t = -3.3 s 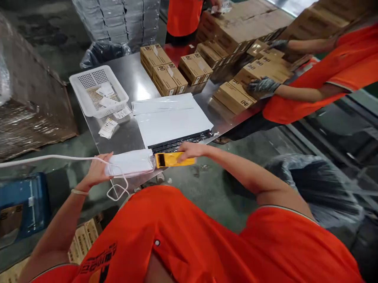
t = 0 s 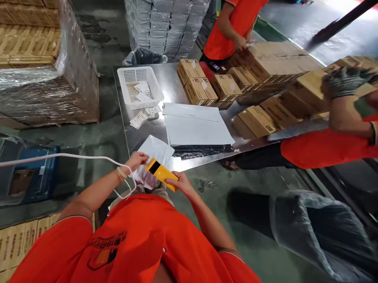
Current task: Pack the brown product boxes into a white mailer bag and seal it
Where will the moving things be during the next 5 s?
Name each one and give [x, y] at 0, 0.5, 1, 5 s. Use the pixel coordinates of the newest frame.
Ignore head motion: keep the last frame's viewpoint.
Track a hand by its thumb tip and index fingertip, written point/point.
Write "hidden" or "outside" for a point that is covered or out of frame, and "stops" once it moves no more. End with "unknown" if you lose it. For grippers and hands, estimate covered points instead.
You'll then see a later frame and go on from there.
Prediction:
filled white mailer parcel: [152, 160] [149, 162] [148, 161] [134, 152]
yellow tape dispenser: [162, 175] [172, 171] [172, 169] [191, 158]
left hand: [151, 156]/[146, 157] [142, 145]/[138, 147] [138, 145]/[135, 149] [129, 140]/[128, 144]
right hand: [165, 182]/[170, 182] [174, 176]/[178, 179] [173, 176]/[176, 179] [181, 159]/[183, 161]

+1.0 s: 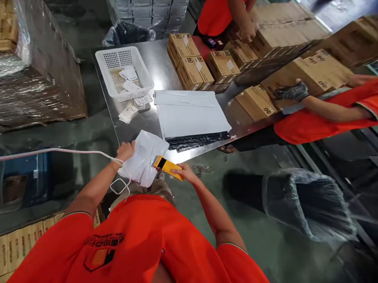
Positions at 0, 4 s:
filled white mailer parcel: [144, 158] [127, 151]
yellow tape dispenser: [168, 167] [187, 151]
left hand: [131, 142]/[129, 146] [120, 139]/[121, 143]
right hand: [170, 172]/[173, 173] [177, 152]/[180, 153]

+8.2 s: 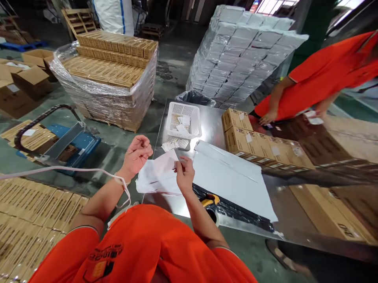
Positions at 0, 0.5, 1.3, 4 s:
white shipping label: [167, 162] [158, 163] [156, 171] [158, 173]
left hand: [148, 149]/[145, 141] [165, 161]/[163, 159] [162, 167]/[159, 165] [148, 167]/[144, 162]
right hand: [176, 160]/[177, 158] [178, 155]/[177, 154] [168, 159]/[169, 164] unknown

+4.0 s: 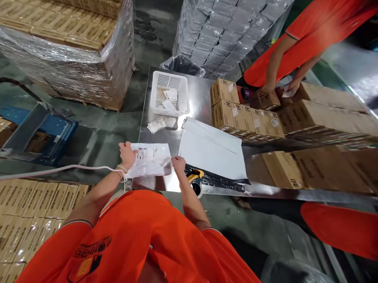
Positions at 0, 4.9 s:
white shipping label: [146, 156] [139, 150]

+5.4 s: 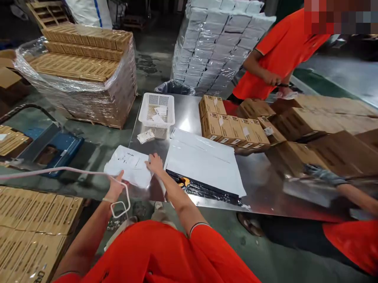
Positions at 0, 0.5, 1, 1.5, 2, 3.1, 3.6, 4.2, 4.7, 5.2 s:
filled white mailer parcel: [129, 166] [134, 157] stops
yellow tape dispenser: [183, 185] [183, 185] [181, 193] [201, 183] [165, 150] [160, 167] [156, 146] [157, 150] stops
white shipping label: [127, 159] [138, 150] stops
left hand: [127, 167]/[124, 169] [130, 153]/[124, 147] [157, 182]/[161, 181] [169, 181]/[173, 177] [171, 192]/[173, 185] [125, 220]/[123, 219] unknown
right hand: [145, 163]/[149, 157] [151, 184]/[158, 175] [173, 202]/[174, 194] [196, 196]/[195, 189] [162, 162]/[160, 158] [155, 179]/[155, 178] [152, 156]/[150, 152] [203, 168]/[201, 164] [218, 141]/[219, 139] [210, 132]/[213, 131]

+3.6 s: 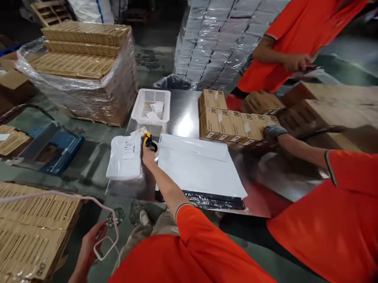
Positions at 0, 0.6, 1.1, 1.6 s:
right hand: [145, 153]/[144, 149] [198, 166]/[197, 161] [215, 137]/[217, 136] [207, 128]/[211, 127]

